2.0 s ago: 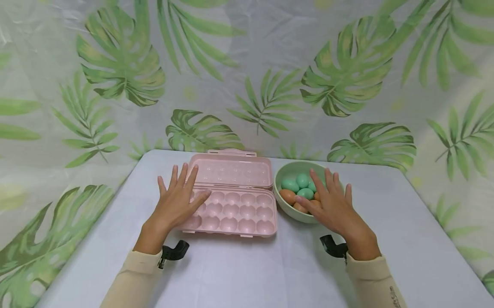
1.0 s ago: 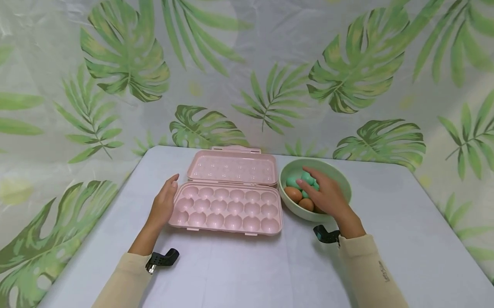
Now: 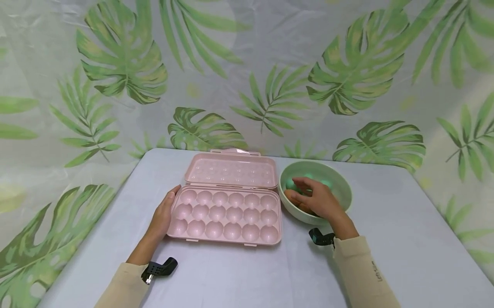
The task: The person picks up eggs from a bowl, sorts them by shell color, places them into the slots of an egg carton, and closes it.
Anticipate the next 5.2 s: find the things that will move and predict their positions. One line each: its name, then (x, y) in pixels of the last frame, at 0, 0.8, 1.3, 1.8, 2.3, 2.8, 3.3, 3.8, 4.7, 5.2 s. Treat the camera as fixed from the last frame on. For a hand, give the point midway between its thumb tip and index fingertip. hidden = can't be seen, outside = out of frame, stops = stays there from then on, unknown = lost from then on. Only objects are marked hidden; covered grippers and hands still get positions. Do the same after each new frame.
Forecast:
right hand: (294, 187) (291, 192) (291, 195) (291, 195) (293, 193) (294, 190) (295, 189) (297, 186) (292, 186) (285, 192)

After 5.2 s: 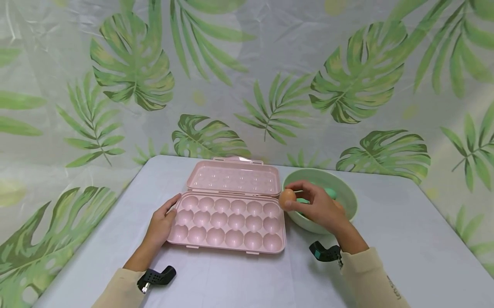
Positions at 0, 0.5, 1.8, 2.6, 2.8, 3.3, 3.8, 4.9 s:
brown egg: (288, 199) (282, 205) (275, 218) (272, 223) stops
right hand: (288, 197) (283, 201) (276, 215) (274, 219) (274, 218) (276, 212) (284, 206) (305, 198)

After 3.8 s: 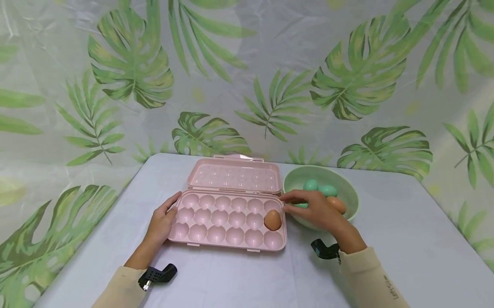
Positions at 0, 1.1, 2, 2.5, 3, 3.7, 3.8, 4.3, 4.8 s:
right hand: (285, 203) (306, 196) (311, 202) (307, 208) stops

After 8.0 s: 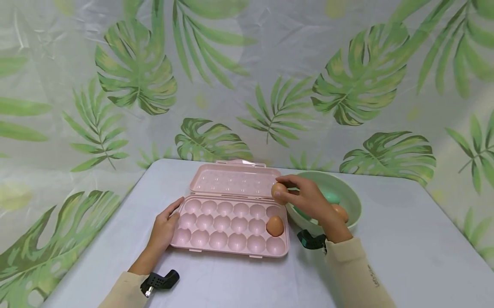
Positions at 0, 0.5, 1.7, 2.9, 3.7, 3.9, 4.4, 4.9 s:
brown egg: (279, 192) (269, 194) (266, 205) (259, 216) (258, 223) stops
right hand: (279, 187) (268, 190) (265, 200) (259, 212) (258, 218) stops

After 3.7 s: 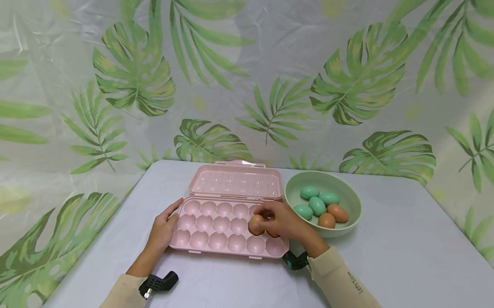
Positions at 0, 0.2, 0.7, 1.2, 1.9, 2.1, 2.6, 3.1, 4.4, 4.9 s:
right hand: (257, 219) (257, 219) (257, 219) (257, 216) (259, 212) (260, 209) (276, 196) (296, 193) (314, 196) (318, 199)

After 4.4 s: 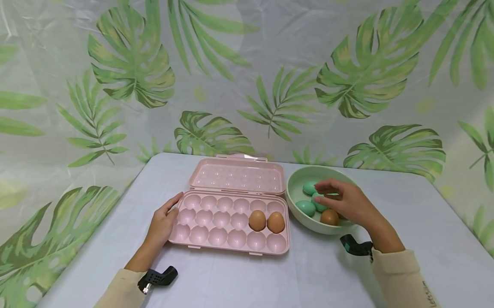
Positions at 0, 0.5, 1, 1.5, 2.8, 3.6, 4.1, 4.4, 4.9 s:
brown egg: (330, 217) (330, 217) (330, 217) (330, 217) (321, 217) (321, 217) (320, 215) (318, 213) (314, 209)
right hand: (317, 193) (321, 196) (326, 202) (326, 206) (319, 214) (319, 215) (319, 213) (318, 210) (315, 207)

